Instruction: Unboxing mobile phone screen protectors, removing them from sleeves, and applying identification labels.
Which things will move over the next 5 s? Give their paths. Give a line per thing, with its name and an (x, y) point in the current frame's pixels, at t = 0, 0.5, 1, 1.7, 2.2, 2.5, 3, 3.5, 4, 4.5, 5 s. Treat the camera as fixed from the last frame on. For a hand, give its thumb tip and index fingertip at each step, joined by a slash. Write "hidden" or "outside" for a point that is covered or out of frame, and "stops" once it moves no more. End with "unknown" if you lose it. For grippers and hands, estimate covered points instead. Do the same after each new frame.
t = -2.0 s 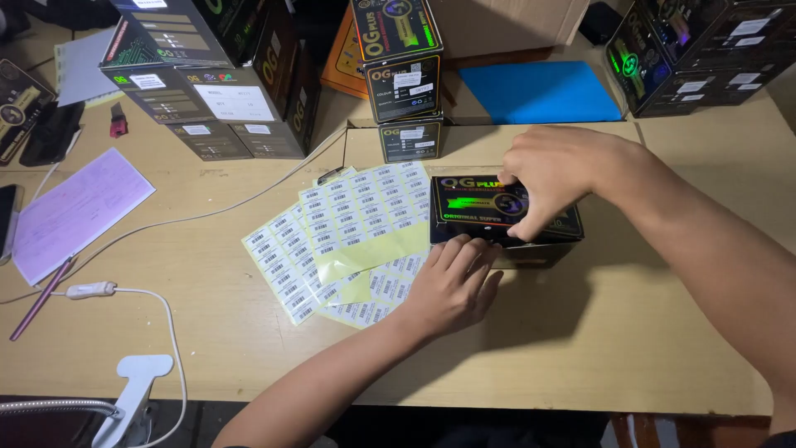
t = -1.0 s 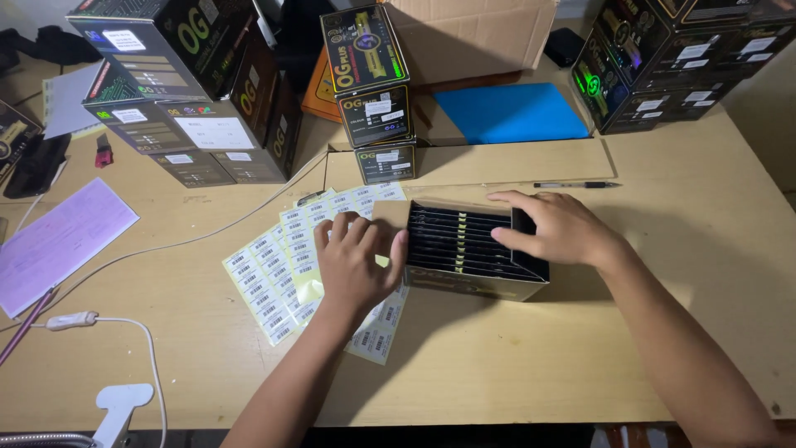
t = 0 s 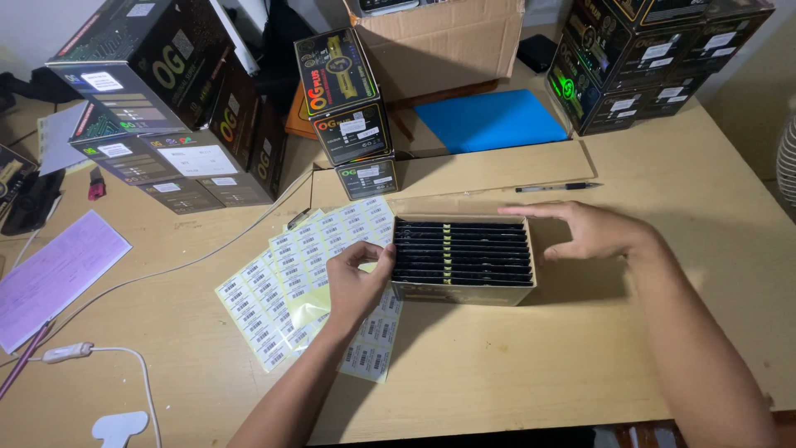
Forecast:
black OG Plus cardboard box: (463, 256) (460, 258) (567, 201) (491, 225) (471, 215) (430, 187) (338, 171) (332, 176) (348, 186) (381, 188) (407, 184)
stack of black OG Plus sleeves: (463, 253) (449, 253) hidden hidden (524, 261) (514, 244) (555, 216) (438, 245) (448, 254) (454, 253) (473, 252)
left hand: (392, 246)/(390, 259) (388, 247)/(389, 253) (382, 255)/(381, 241) (470, 316)/(402, 227) (445, 299)/(373, 227) (408, 283)/(344, 226) (319, 264)/(306, 222) (316, 273)/(297, 223) (331, 297)/(307, 224) (341, 249)/(350, 221) (359, 243)/(392, 223)
right hand: (547, 261)/(504, 213) (441, 305)/(432, 206) (617, 228)/(580, 167) (543, 243)/(471, 234) (536, 236)/(481, 225) (532, 234)/(500, 233) (536, 234)/(555, 195) (458, 251)/(437, 249) (503, 276)/(441, 253) (514, 259)/(469, 256) (529, 254)/(487, 252)

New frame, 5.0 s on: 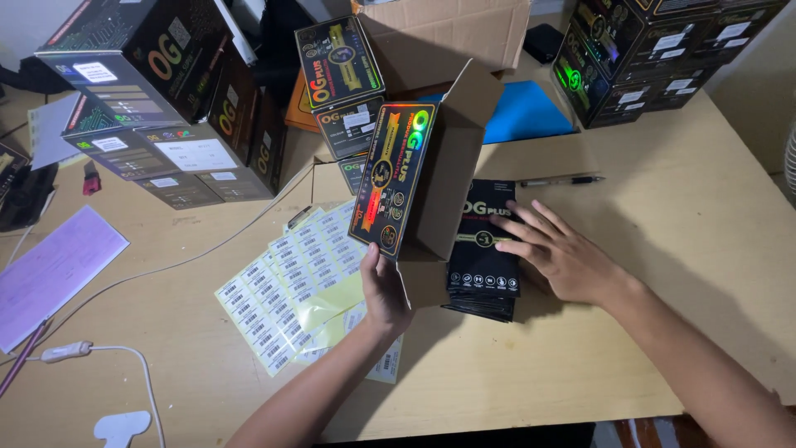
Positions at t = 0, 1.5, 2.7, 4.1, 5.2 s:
black OG Plus cardboard box: (417, 180) (622, 189) stops
single black OG Plus sleeve: hidden (486, 237) (467, 264) (480, 326) (375, 261)
phone screen with orange flex cable: hidden hidden hidden (577, 247) (482, 243)
left hand: (366, 241)/(399, 220) (353, 229)/(357, 212) (431, 333)/(388, 212) (494, 365)/(468, 300) (427, 276)/(425, 230)
right hand: (539, 251)/(497, 249) (657, 153)/(647, 133) (492, 314)/(504, 303) (648, 201)/(645, 227) (539, 239)/(538, 224)

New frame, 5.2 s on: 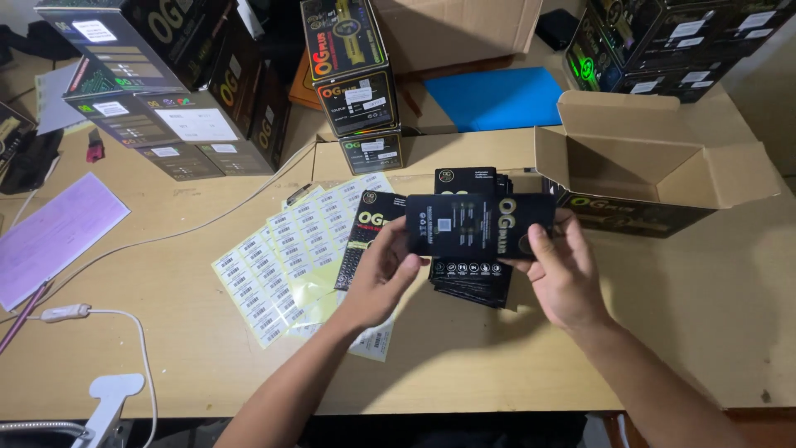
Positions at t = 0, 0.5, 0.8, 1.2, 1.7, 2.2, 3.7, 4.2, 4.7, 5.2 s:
phone screen with orange flex cable: (480, 227) (442, 223) (453, 234) (445, 228) (438, 212) (441, 221) (460, 277) (461, 275) (467, 263) (470, 251)
left hand: (422, 256)/(423, 211) (389, 234)/(390, 214) (429, 272)/(423, 215) (423, 261)/(423, 242) (401, 268)/(394, 259) (401, 274)/(398, 268) (406, 263)/(434, 254) (402, 248)/(438, 249) (408, 252)/(441, 250) (409, 251)/(434, 246)
right hand: (538, 226)/(538, 211) (513, 251)/(512, 239) (525, 230)/(532, 224) (483, 288)/(485, 296) (538, 259)/(542, 259) (539, 275)/(544, 274) (548, 248)/(549, 260) (547, 244)/(547, 251) (557, 252)/(554, 257) (558, 228)/(552, 237)

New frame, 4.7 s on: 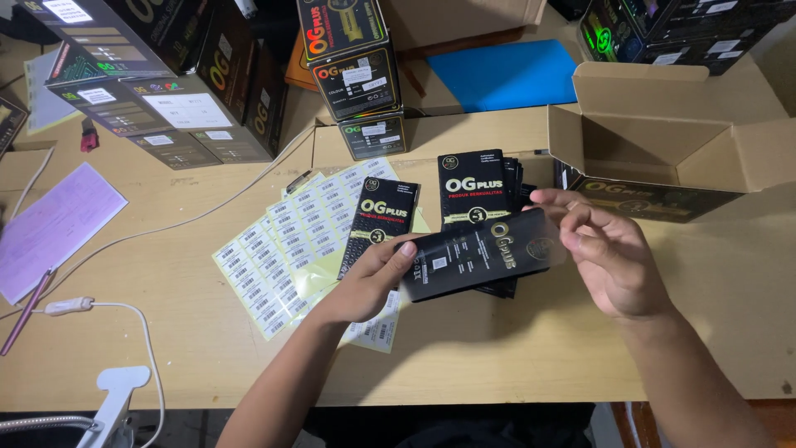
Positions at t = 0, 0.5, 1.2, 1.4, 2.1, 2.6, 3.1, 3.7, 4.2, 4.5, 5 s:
phone screen with orange flex cable: (475, 255) (478, 241) (479, 228) (475, 231) (517, 294) (483, 250) (486, 223) (486, 220) (479, 224) (507, 205) (586, 152)
left hand: (412, 245)/(447, 241) (414, 242)/(440, 236) (417, 254)/(440, 222) (413, 253)/(438, 223) (454, 282)/(480, 279) (456, 276)/(456, 296) (481, 314)/(477, 309) (468, 293)/(485, 326) (481, 309)/(484, 308) (474, 296)/(480, 305) (487, 317)/(492, 270)
right hand: (572, 242)/(568, 248) (572, 216)/(566, 225) (481, 277)/(473, 238) (531, 231)/(525, 194) (570, 291)/(580, 281) (504, 294)/(502, 267) (506, 288)/(506, 281) (513, 263)/(502, 258) (493, 281)/(493, 277) (512, 270)/(511, 268) (587, 217)/(586, 190)

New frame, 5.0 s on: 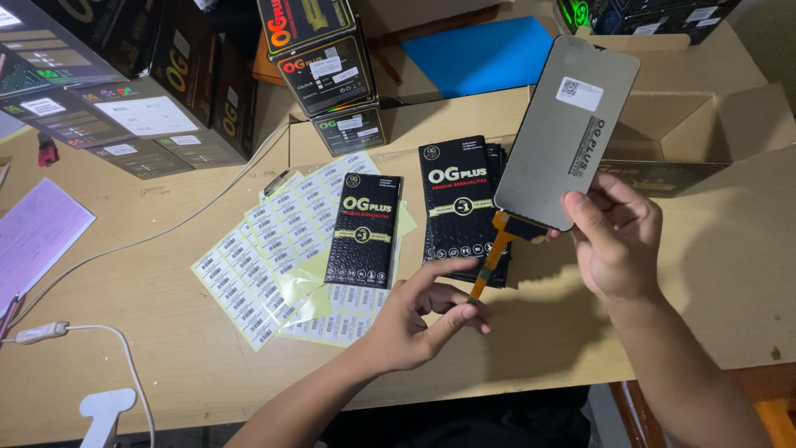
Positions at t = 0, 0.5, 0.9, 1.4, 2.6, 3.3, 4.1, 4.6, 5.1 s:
single black OG Plus sleeve: (364, 230) (364, 230) (364, 230) (364, 230) (364, 230) (364, 230) (364, 230) (358, 230) (373, 257)
phone screen with orange flex cable: (567, 133) (514, 160) (493, 177) (459, 220) (467, 234) (471, 225) (277, 157) (267, 158) (310, 174)
barcode label sheet: (346, 309) (346, 309) (346, 309) (346, 309) (346, 309) (346, 309) (346, 309) (322, 306) (347, 310)
left hand: (475, 311)/(478, 262) (475, 342)/(469, 321) (469, 336)/(459, 310) (460, 294)/(483, 312) (469, 305)/(471, 308) (430, 320)/(465, 298) (249, 193)/(265, 172) (238, 182)/(253, 173) (279, 200)/(299, 196)
right hand: (572, 200)/(569, 172) (523, 217)/(519, 213) (506, 236)/(505, 232) (479, 261)/(472, 262) (489, 303)/(482, 248) (494, 274)/(485, 236) (412, 361)/(390, 336) (315, 331)/(309, 291) (386, 365)/(393, 346)

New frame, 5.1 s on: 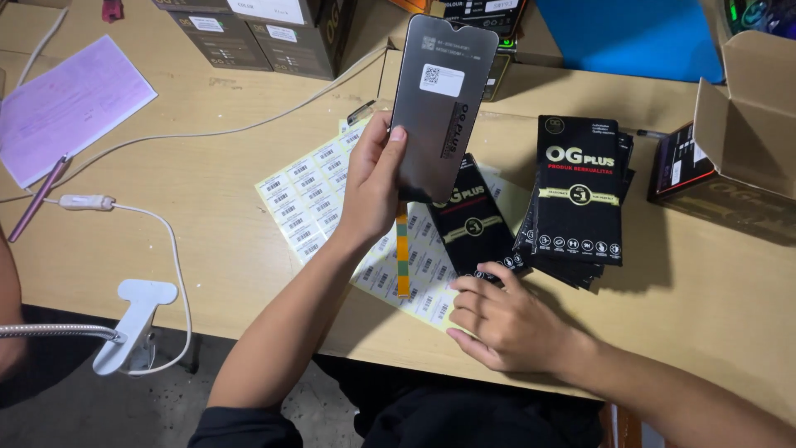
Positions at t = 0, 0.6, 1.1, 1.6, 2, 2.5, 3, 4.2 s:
single black OG Plus sleeve: (470, 221) (489, 199) stops
phone screen with orange flex cable: (442, 109) (461, 122) (470, 127) (471, 132) (476, 133) (477, 134) (479, 136) (601, 214)
barcode label sheet: (417, 268) (424, 267) (426, 267) (428, 272) (427, 271) (432, 275) (434, 275) (463, 258)
small white barcode label: hidden hidden hidden hidden hidden (453, 315) (451, 310) (627, 240)
left hand: (400, 130)/(416, 132) (416, 140)/(439, 136) (425, 145)/(448, 144) (431, 149)/(453, 147) (426, 150)/(450, 148) (430, 153)/(453, 152) (432, 153)/(452, 153) (584, 255)/(576, 222)
right hand: (449, 334)/(459, 317) (447, 313)/(445, 286) (447, 299)/(448, 282) (454, 308)/(454, 293) (453, 302)/(451, 296) (455, 305)/(454, 287) (459, 302)/(457, 293) (635, 252)/(650, 246)

